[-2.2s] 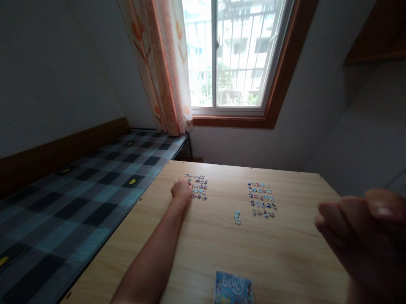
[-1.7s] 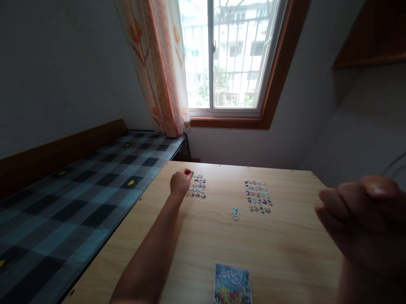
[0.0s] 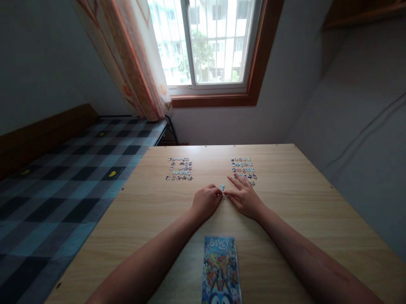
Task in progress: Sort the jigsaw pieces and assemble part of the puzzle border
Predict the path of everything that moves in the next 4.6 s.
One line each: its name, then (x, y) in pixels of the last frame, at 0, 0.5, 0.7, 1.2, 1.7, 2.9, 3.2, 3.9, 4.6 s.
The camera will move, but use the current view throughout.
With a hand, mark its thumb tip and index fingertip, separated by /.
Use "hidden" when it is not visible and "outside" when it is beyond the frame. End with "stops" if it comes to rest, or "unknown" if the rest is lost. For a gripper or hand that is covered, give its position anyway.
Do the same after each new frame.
dark blue jigsaw piece: (173, 165) (173, 165) (173, 165) (173, 165) hidden (172, 164) (181, 156) (220, 200) (222, 199)
left hand: (221, 195)/(222, 197) (217, 192)/(218, 192) (221, 198)/(221, 196) (220, 199)/(222, 199) (189, 172)/(189, 173) (174, 166)/(170, 165) (183, 158)/(180, 160) (218, 199)/(223, 198) (221, 200)/(224, 198)

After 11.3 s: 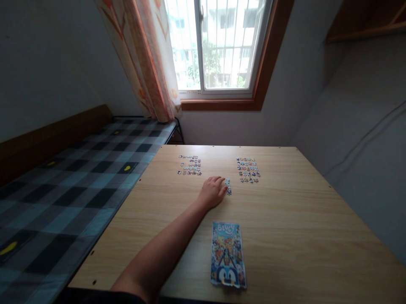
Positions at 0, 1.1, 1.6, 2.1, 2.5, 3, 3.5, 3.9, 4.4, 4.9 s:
multicolored jigsaw edge piece: (185, 173) (185, 173) (185, 173) (185, 173) (185, 173) (185, 173) (185, 173) (185, 174) (191, 190) (218, 193)
left hand: (226, 187)/(226, 180) (227, 186)/(227, 179) (224, 185)/(225, 180) (223, 186)/(225, 182) (223, 187)/(226, 187) (217, 188)/(223, 185) (200, 174)/(200, 169) (184, 173)/(183, 174) (190, 190)/(188, 194) (214, 194)/(215, 196)

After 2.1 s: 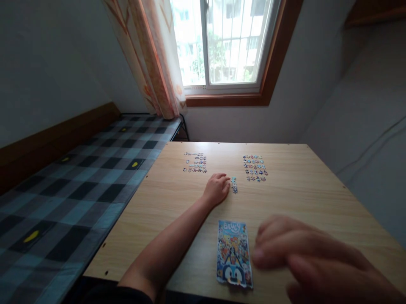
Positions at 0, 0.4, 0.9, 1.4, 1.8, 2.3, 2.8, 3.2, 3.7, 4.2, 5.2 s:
multicolored jigsaw edge piece: (190, 171) (190, 171) (190, 171) (190, 170) (190, 170) (196, 187) (223, 191) (228, 193) (230, 192) (232, 194) (235, 193)
left hand: (228, 183)/(231, 179) (228, 184)/(231, 184) (222, 185)/(229, 183) (205, 171)/(205, 166) (189, 170)/(188, 171) (195, 186)/(193, 190) (219, 191)/(220, 193) (225, 191)/(226, 190) (228, 191)/(228, 191) (229, 192)/(230, 192) (234, 194)/(235, 193)

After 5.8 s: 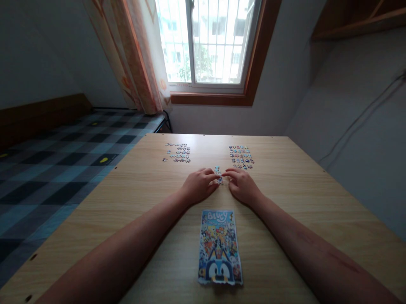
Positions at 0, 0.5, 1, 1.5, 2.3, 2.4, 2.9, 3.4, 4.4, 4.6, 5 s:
blue patterned jigsaw piece: hidden (182, 161) (182, 161) (182, 161) (182, 161) (182, 161) (182, 161) (182, 161) (187, 172) (197, 176) (207, 180)
left hand: (217, 183)/(221, 179) (216, 184)/(218, 174) (216, 183)/(217, 174) (215, 183)/(217, 175) (213, 185)/(214, 179) (213, 185)/(214, 179) (187, 164)/(189, 159) (160, 160)/(160, 156) (188, 171)/(187, 173) (197, 175)/(197, 178) (203, 180)/(207, 182)
right hand: (231, 182)/(221, 178) (232, 182)/(222, 181) (233, 184)/(222, 182) (233, 184)/(222, 184) (231, 183)/(223, 185) (231, 183)/(223, 185) (231, 185)/(223, 187) (231, 184)/(223, 186) stops

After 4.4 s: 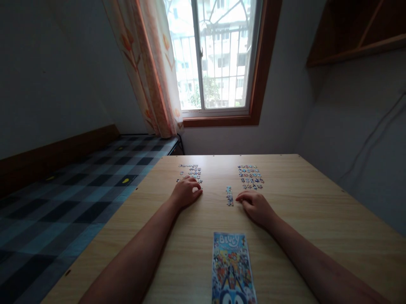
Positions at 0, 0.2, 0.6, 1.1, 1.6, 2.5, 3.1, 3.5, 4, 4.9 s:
blue patterned jigsaw piece: (200, 191) (210, 195) (219, 200) (222, 202) (228, 205) (225, 207) (224, 205) (231, 205) hidden hidden
left hand: (201, 190)/(200, 192) (209, 194)/(209, 197) (215, 199)/(219, 201) (217, 202)/(223, 202) (222, 206)/(229, 205) (224, 208)/(223, 205) (223, 206)/(221, 206) (229, 207)/(231, 204) stops

